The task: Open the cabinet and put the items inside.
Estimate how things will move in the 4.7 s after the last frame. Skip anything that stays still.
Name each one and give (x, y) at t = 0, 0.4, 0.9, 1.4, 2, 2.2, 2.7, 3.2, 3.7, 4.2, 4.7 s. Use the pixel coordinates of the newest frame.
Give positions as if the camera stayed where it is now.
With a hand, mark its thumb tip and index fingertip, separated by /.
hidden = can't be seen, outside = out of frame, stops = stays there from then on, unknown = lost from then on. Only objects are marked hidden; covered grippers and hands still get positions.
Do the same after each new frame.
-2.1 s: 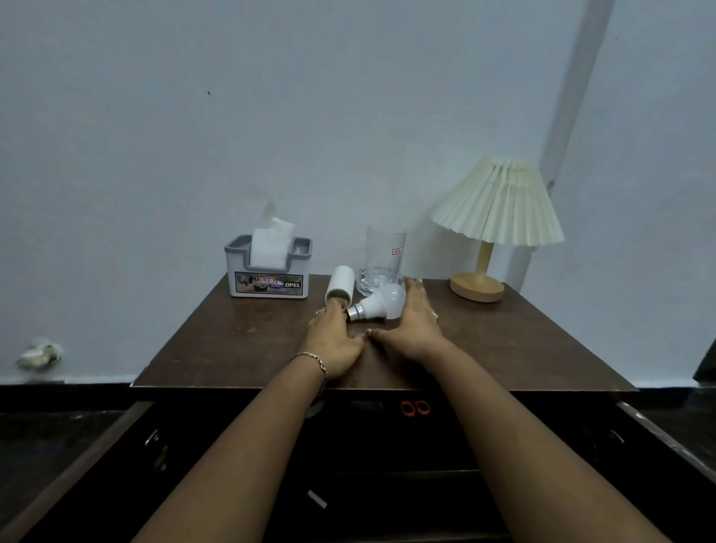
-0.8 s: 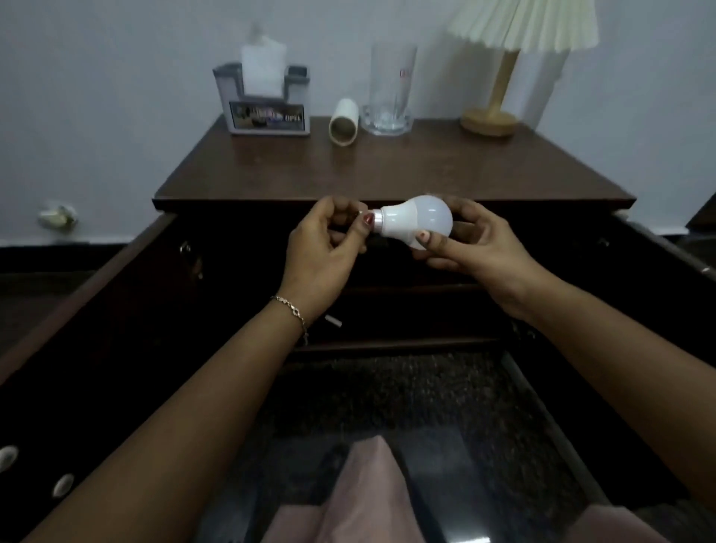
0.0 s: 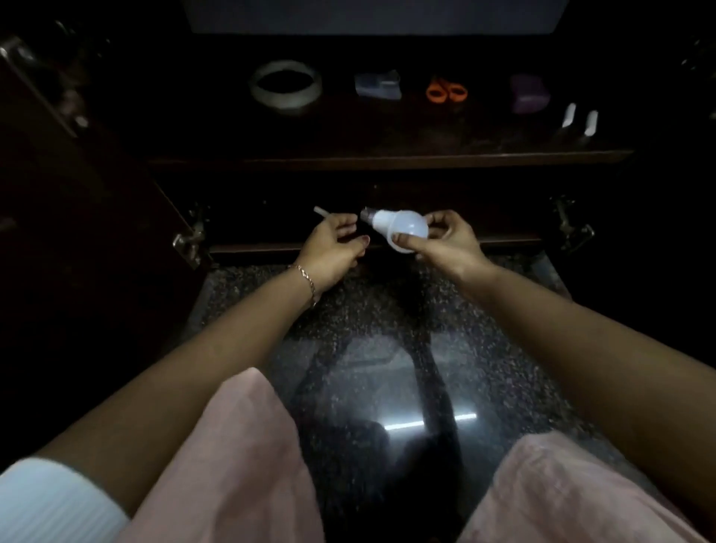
white light bulb: (398, 228) (394, 198) (385, 187) (378, 194) stops
left hand: (367, 238)/(357, 219) (371, 259)/(364, 226) (361, 256)/(346, 231) (359, 259)/(348, 229) (356, 257)/(349, 222) (354, 251)/(348, 212) (384, 168)/(395, 97) outside outside outside outside
right hand: (394, 234)/(420, 223) (383, 207)/(415, 188) (370, 194)/(400, 180) (364, 206)/(401, 181) (368, 214)/(406, 178) (372, 213)/(402, 194) (413, 146)/(439, 106) outside outside outside outside

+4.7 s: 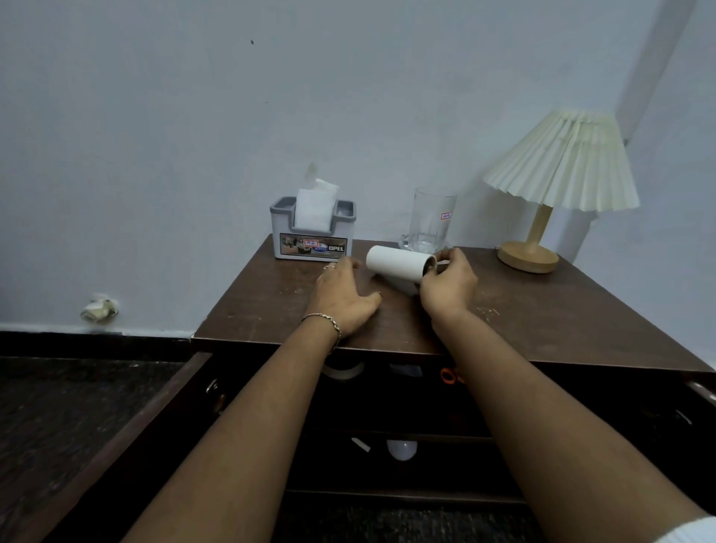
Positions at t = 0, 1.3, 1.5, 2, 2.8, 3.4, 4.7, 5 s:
white paper roll: (399, 264) (520, 534) outside (491, 493) (457, 444) (460, 450) stops
dark wooden cabinet door: (691, 453) (691, 453) (691, 453) (691, 453) (691, 453) (691, 453) (691, 453) outside
left hand: (379, 293)/(358, 265) (490, 505)/(476, 489) (475, 507)/(461, 491) outside/(454, 484) (431, 539)/(440, 484) (425, 541)/(440, 487) outside outside
right hand: (434, 262)/(431, 260) outside/(540, 537) outside (486, 491)/(494, 503) (451, 444)/(469, 449) (443, 457)/(478, 449) outside outside

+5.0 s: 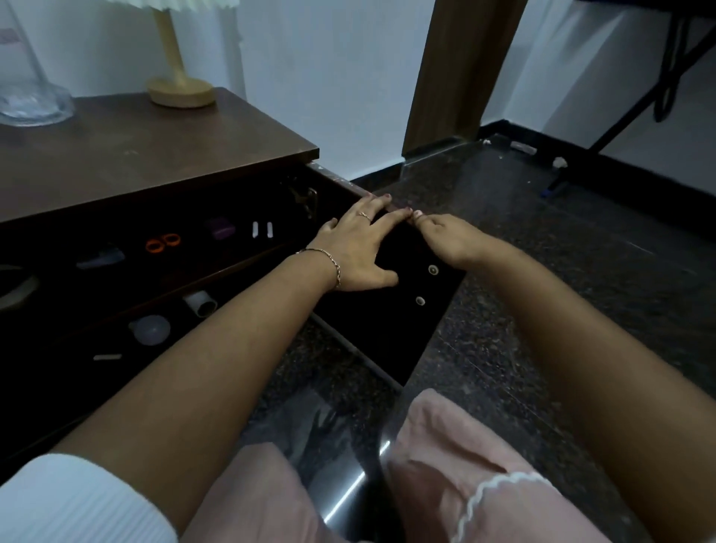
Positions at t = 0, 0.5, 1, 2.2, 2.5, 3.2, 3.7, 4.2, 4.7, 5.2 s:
dark wooden cabinet door: (380, 297) (332, 302) (237, 295) (222, 255) stops
left hand: (396, 276)/(409, 205) (321, 260)/(353, 228) (139, 253)/(188, 271) outside outside outside outside outside outside outside
right hand: (413, 212)/(406, 227) (344, 243)/(343, 300) (203, 217)/(202, 277) outside unknown

